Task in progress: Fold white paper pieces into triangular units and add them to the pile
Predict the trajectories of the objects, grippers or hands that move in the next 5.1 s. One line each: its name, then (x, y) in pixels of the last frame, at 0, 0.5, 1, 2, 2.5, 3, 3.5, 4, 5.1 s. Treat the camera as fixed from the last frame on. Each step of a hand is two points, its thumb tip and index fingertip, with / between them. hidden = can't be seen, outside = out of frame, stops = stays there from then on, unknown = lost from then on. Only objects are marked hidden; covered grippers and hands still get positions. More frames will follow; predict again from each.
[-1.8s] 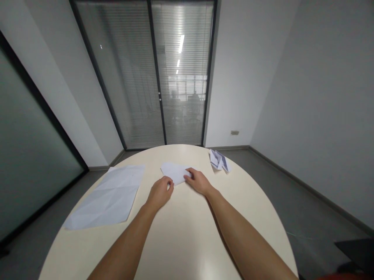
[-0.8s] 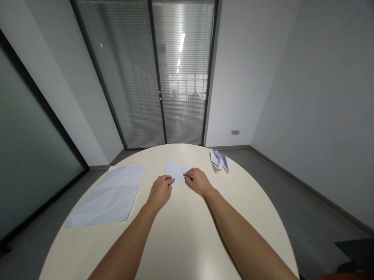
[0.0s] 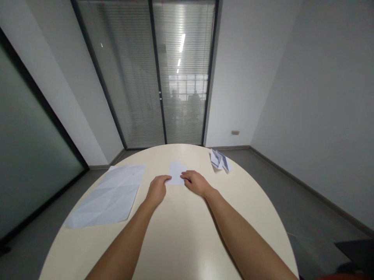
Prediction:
folded white paper: (176, 175) (176, 176) (178, 182) (178, 181) (179, 179) (180, 178) (178, 177) (178, 176) (179, 179)
left hand: (162, 183)/(171, 177) (164, 181)/(170, 177) (173, 184)/(173, 178) (174, 184)/(177, 181) (180, 190)/(179, 180) (179, 188)/(179, 180) (177, 188)/(178, 180) (174, 182)/(176, 182) (166, 183)/(173, 177)
right hand: (186, 180)/(180, 177) (185, 180)/(181, 177) (182, 184)/(178, 176) (182, 183)/(180, 177) (182, 183)/(183, 172) (184, 181)/(185, 172) (182, 184)/(182, 174) (182, 182)/(181, 175) (189, 176)/(186, 172)

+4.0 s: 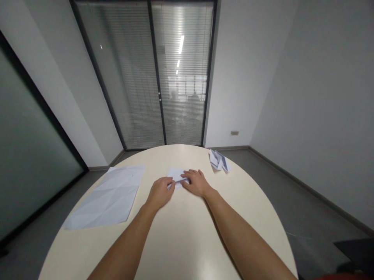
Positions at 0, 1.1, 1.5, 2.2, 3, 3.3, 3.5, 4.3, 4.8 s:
left hand: (174, 182)/(176, 182) (166, 183)/(172, 178) (176, 187)/(179, 181) (181, 186)/(178, 179) (177, 184)/(172, 176) (176, 184)/(169, 175) (181, 186)/(182, 177) (175, 184)/(170, 177) (178, 188)/(178, 180)
right hand: (182, 183)/(181, 176) (188, 176)/(186, 172) (191, 175)/(187, 171) (195, 171)/(193, 169) (182, 180)/(184, 171) (181, 180)/(186, 170) (184, 179)/(185, 171) (180, 179)/(177, 179) (182, 179)/(182, 176)

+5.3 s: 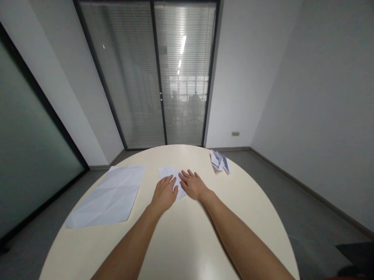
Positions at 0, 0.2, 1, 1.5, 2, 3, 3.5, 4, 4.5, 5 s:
folded white paper: (177, 180) (178, 181) (176, 176) (177, 174) (178, 174) (176, 169) (177, 175) (179, 179) (178, 187) (181, 183)
left hand: (176, 186)/(176, 178) (176, 186)/(176, 178) (180, 187)/(176, 183) (175, 185)/(175, 182) (169, 179)/(173, 176) (162, 175)/(162, 174) (163, 176)/(161, 172) (166, 184)/(169, 174) (172, 189)/(180, 183) (174, 189)/(181, 184)
right hand: (181, 182)/(179, 174) (183, 180)/(184, 171) (190, 176)/(189, 172) (187, 177)/(186, 176) (185, 179)/(181, 172) (189, 171)/(190, 170) (193, 168)/(192, 167) (195, 174)/(194, 170) (180, 182)/(177, 176) (184, 182)/(183, 173)

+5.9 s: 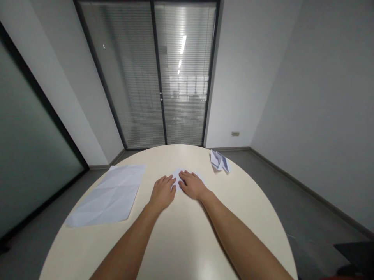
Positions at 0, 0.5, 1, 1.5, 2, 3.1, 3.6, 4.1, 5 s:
left hand: (174, 185)/(176, 179) (165, 181)/(163, 179) (163, 181)/(162, 179) (160, 179)/(162, 179) (162, 181)/(162, 180) (162, 181)/(162, 181) (163, 181)/(165, 180) (161, 180)/(164, 178) (162, 181)/(163, 182)
right hand: (180, 183)/(178, 175) (181, 182)/(183, 172) (181, 183)/(182, 172) (181, 183)/(181, 173) (181, 183)/(181, 173) (180, 183)/(182, 173) (180, 184)/(185, 172) (187, 178)/(185, 174) (190, 176)/(193, 176)

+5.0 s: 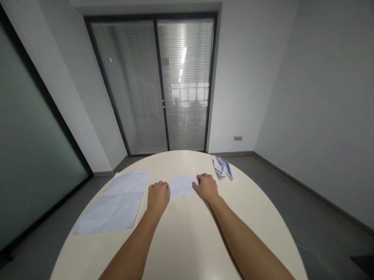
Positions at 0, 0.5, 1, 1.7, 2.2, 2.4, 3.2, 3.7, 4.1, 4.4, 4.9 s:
left hand: (168, 188)/(168, 189) (174, 191)/(174, 193) (181, 193)/(175, 192) (180, 193)/(176, 190) (177, 191)/(174, 185) (177, 191)/(174, 185) (170, 186)/(171, 184) (168, 186)/(168, 184) (167, 187)/(166, 184) (165, 188)/(169, 181) (181, 192)/(182, 188)
right hand: (195, 182)/(198, 182) (195, 182)/(198, 182) (195, 182)/(196, 176) (194, 182)/(194, 184) (188, 190)/(191, 183) (189, 190)/(192, 186) (192, 180)/(194, 183) (195, 180)/(197, 183) (195, 181)/(198, 181) (197, 181)/(198, 180) (196, 181)/(192, 177)

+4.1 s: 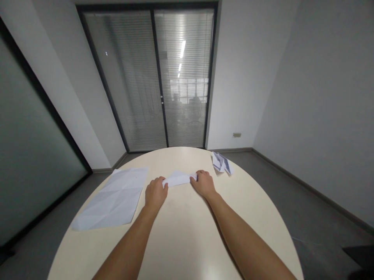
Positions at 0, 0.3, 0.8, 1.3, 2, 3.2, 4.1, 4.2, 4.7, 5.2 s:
left hand: (165, 183)/(164, 180) (163, 184)/(167, 177) (179, 188)/(180, 184) (180, 187)/(179, 181) (178, 185)/(177, 180) (176, 185)/(177, 180) (179, 185)/(176, 179) (179, 185)/(176, 179) (178, 186)/(175, 179) (175, 185)/(170, 174)
right hand: (192, 177)/(196, 177) (195, 177)/(195, 176) (193, 177)/(189, 174) (185, 183)/(182, 180) (184, 184)/(181, 180) (184, 184)/(181, 180) (189, 180)/(187, 179) (189, 181)/(187, 178) (187, 183)/(185, 174) (186, 181)/(181, 172)

